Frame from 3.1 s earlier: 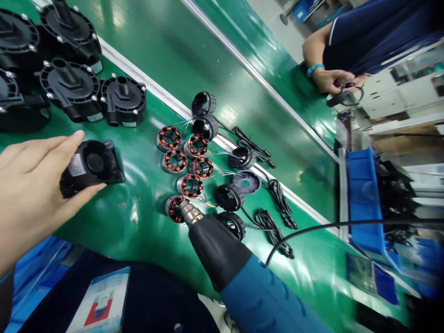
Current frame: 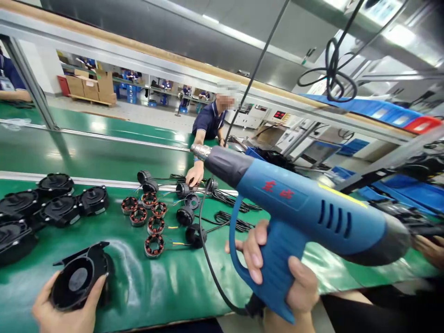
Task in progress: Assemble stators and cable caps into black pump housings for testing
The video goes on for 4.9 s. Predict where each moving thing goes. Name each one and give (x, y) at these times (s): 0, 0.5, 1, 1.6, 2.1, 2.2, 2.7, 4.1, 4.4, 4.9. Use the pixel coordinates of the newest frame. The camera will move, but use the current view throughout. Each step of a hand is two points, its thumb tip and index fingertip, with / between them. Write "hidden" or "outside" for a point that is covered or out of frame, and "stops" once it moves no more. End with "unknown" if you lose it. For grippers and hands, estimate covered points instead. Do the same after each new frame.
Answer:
blue heat gun: (298, 208) (323, 170) (180, 38) hidden hidden hidden hidden hidden hidden hidden
black pump housing: (80, 279) (85, 278) (89, 274) (95, 269) (100, 276) (108, 276) (179, 254) (189, 253) (191, 254) (186, 251)
copper-wound stator: (154, 245) (154, 245) (154, 245) (154, 245) (169, 251) (170, 251) (193, 254) (190, 254) (189, 255) (183, 251)
black cap with cable: (196, 235) (196, 235) (196, 235) (195, 259) (199, 296) stops
left hand: (106, 271)/(67, 269) (112, 269)/(75, 265) unknown
right hand: (292, 255)/(263, 241) (319, 218)/(272, 212) (222, 36)/(193, 46) (187, 267)/(191, 268) (179, 263)/(173, 251) (175, 265)/(173, 259) (193, 283)/(193, 237) (192, 270)/(195, 240) (193, 279)/(193, 240) (196, 287)/(192, 247)

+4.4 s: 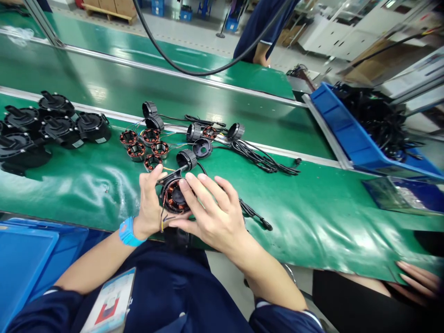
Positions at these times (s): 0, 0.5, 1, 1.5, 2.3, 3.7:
black pump housing: (173, 195) (174, 194) (162, 198) (189, 213) (185, 210) (188, 222)
copper-wound stator: (177, 196) (173, 191) (161, 180) (183, 204) (177, 208) hidden
black cap with cable: (177, 237) (177, 237) (202, 229) (224, 186) (202, 187) (183, 209)
left hand: (189, 215)/(160, 166) (188, 204)/(164, 169) (177, 188)/(165, 182) (191, 218)/(180, 209) (183, 229)/(175, 218) (184, 225)/(179, 179)
right hand: (171, 217)/(181, 182) (173, 223)/(179, 189) (176, 280)/(176, 214) (205, 183)/(224, 152) (188, 198)/(189, 172) (172, 235)/(172, 189)

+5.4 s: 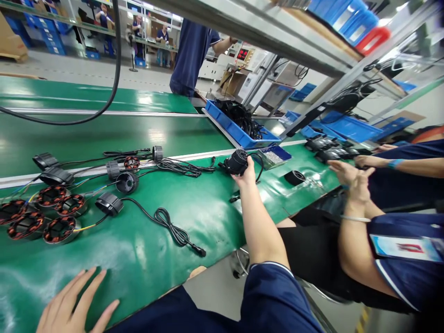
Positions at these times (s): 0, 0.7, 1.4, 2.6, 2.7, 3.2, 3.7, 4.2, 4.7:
black pump housing: (234, 166) (233, 167) (221, 176) hidden hidden hidden hidden hidden hidden
black cap with cable: (239, 161) (239, 161) (226, 171) hidden hidden hidden hidden hidden hidden
black pump housing: outside outside outside outside outside (38, 262) (67, 259) (55, 263) (70, 254)
copper-wound stator: (61, 230) (61, 230) (65, 229) (51, 262) (56, 258) (47, 269) (86, 253) (69, 257) (81, 248)
black cap with cable: (110, 204) (110, 204) (98, 207) (44, 325) (44, 325) (44, 325) (44, 325) (44, 325) (91, 280)
left hand: (108, 300)/(101, 271) (109, 296)/(105, 276) (72, 234)/(68, 228) (9, 193)/outside outside (86, 258)/(12, 249) (102, 265)/(41, 243) (101, 255)/(10, 249) (113, 254)/(42, 238)
right hand: (248, 157)/(242, 159) (251, 157)/(243, 161) (105, 237)/(95, 220) (64, 268)/(58, 266) (65, 269)/(61, 266) (59, 290)/(9, 258) (75, 285)/(77, 237) outside/(86, 288) (84, 332)/(119, 218)

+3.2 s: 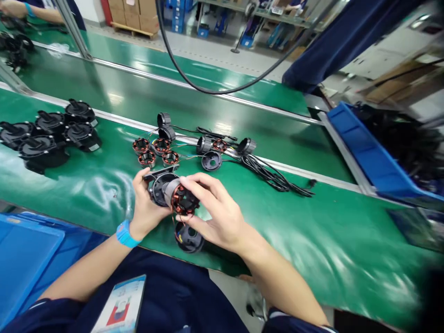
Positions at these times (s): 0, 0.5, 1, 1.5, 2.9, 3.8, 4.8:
black pump housing: (162, 188) (175, 197) (171, 195) (180, 194) (182, 214) (176, 218) (179, 218)
copper-wound stator: (184, 199) (180, 200) (173, 196) (180, 195) (182, 211) hidden hidden
black cap with cable: (189, 236) (189, 236) (189, 236) (235, 234) (195, 192) (183, 209) (188, 215)
left hand: (182, 204)/(149, 171) (189, 216)/(162, 176) (189, 209)/(154, 170) (197, 214)/(166, 173) (185, 229)/(174, 221) (167, 219)/(166, 193) (187, 224)/(209, 196)
right hand: (182, 217)/(181, 180) (171, 217)/(180, 185) (170, 251)/(178, 224) (208, 262)/(224, 191) (187, 208)/(181, 176) (179, 235)/(173, 193) (188, 215)/(187, 188)

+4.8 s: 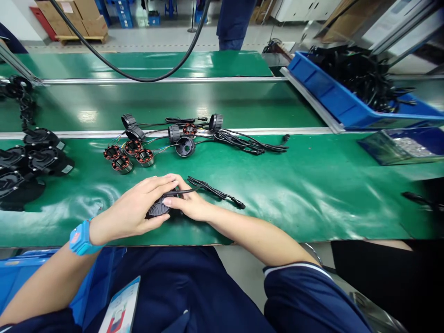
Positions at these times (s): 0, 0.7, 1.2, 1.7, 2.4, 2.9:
black pump housing: (158, 209) hidden hidden (322, 148) stops
black cap with cable: (160, 203) hidden hidden (339, 141) stops
copper-wound stator: (145, 157) (145, 157) (145, 157) (145, 157) (146, 160) (143, 205)
black cap with cable: (185, 146) (185, 146) (185, 146) (185, 146) (189, 148) (192, 245)
left hand: (168, 212)/(179, 180) (167, 233)/(173, 216) unknown

